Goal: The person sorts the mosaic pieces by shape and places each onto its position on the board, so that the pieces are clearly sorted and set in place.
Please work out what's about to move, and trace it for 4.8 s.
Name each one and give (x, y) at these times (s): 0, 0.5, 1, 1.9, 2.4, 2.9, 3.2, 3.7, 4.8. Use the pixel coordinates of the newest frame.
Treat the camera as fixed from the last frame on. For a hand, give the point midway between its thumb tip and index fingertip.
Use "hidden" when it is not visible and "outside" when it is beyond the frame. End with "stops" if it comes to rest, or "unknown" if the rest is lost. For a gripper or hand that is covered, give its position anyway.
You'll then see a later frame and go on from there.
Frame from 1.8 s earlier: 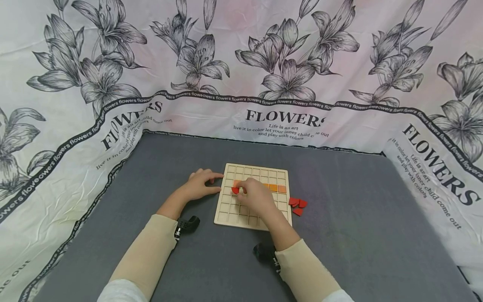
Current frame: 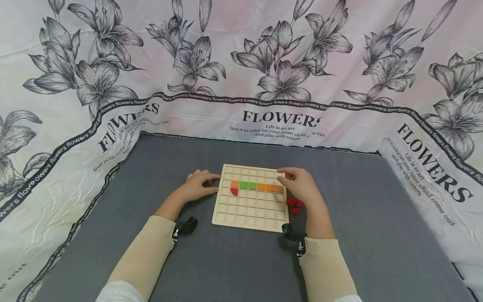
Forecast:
red quarter-circle mosaic piece: (291, 201) (291, 200) (291, 192) (268, 178) (245, 191) stops
right hand: (281, 175) (291, 197) (292, 194) (271, 180) (248, 191) (246, 195) (247, 195) (254, 187) (293, 200)

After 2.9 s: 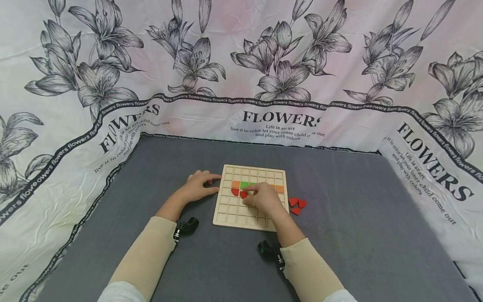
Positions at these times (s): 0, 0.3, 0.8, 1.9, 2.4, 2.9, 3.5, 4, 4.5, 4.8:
red quarter-circle mosaic piece: (293, 201) (293, 201) hidden (294, 195) (294, 192) (292, 189) (293, 190) (296, 184) (277, 176) (258, 182)
right hand: (246, 195) (248, 195) (255, 187) (294, 200) (294, 195) (293, 189) (293, 192) (295, 185) (279, 178) (263, 183)

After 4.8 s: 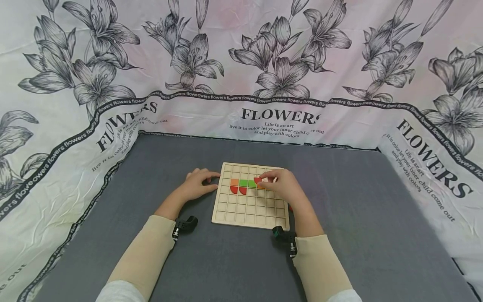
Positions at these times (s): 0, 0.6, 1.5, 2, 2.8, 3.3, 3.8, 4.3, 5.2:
red quarter-circle mosaic piece: (257, 180) (252, 193) stops
red quarter-circle mosaic piece: (291, 196) (291, 196) (291, 196) (291, 196) (291, 195) (294, 184) (270, 186) (261, 194) (261, 192)
right hand: (262, 181) (255, 195) (257, 194) (287, 180) (293, 196) (296, 187) (277, 187) (267, 195) (281, 183)

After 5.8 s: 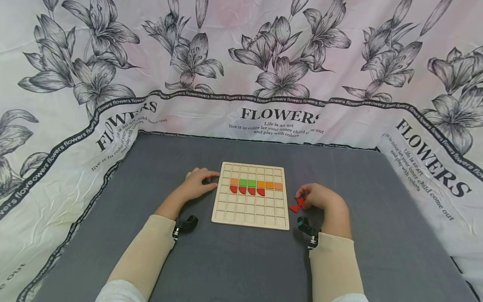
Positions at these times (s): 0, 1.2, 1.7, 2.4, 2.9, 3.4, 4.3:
red quarter-circle mosaic piece: (300, 201) (273, 193) stops
red quarter-circle mosaic piece: (295, 209) (295, 209) (295, 209) (292, 208) (294, 200) (287, 194) (279, 194)
right hand: (303, 204) (278, 194) (277, 194) (296, 205) (299, 203) (291, 197) (285, 198)

